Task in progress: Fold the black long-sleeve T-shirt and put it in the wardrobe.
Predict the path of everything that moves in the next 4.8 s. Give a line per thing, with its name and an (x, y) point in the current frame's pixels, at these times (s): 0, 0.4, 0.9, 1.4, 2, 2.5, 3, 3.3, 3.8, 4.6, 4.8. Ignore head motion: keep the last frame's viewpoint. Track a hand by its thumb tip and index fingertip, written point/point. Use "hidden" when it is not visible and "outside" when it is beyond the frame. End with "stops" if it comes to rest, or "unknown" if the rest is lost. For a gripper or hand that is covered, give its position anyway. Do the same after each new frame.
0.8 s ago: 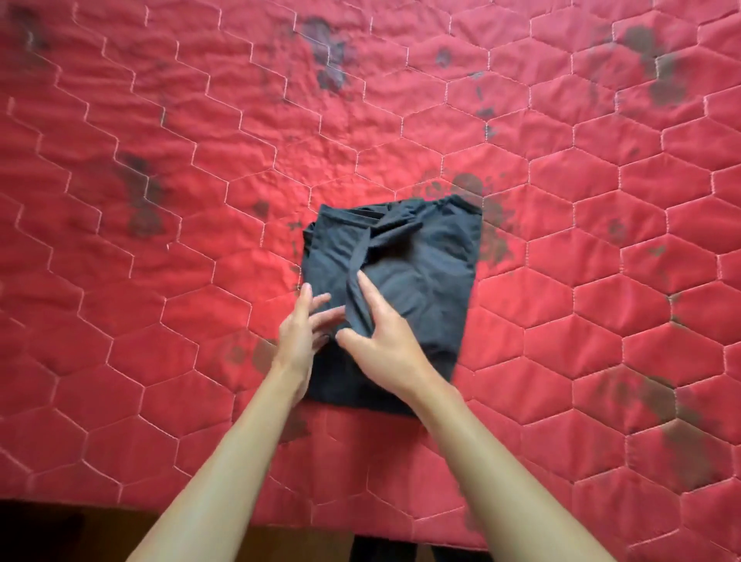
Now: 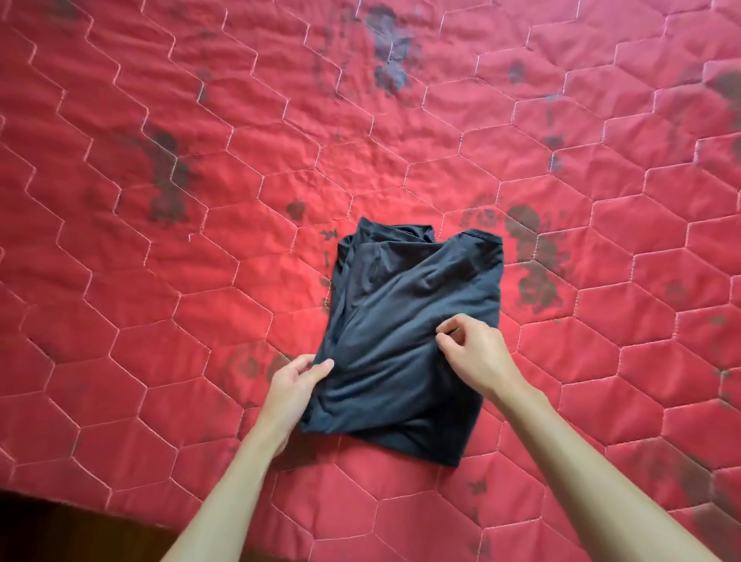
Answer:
black long-sleeve T-shirt: (405, 342) (401, 337) (406, 334) (411, 333) (410, 334) (410, 336) (411, 337) (417, 391) (424, 323) (429, 320) (507, 313)
left hand: (332, 366)/(337, 363) (390, 280)/(385, 282) (365, 240)/(355, 234) (353, 255)/(336, 258) (350, 386)/(335, 397) (331, 388)/(319, 401) (345, 411)/(327, 432) (338, 462)/(329, 475) (336, 270)/(365, 285) (402, 338)/(403, 371) (434, 320)/(472, 349)
right hand: (439, 338)/(435, 335) (429, 323)/(429, 319) (463, 307)/(497, 294) (500, 280)/(502, 293) (439, 457)/(454, 436) (489, 469)/(493, 468) (462, 434)/(465, 458) (487, 491)/(503, 520) (512, 289)/(491, 298) (461, 348)/(456, 338) (501, 366)/(473, 345)

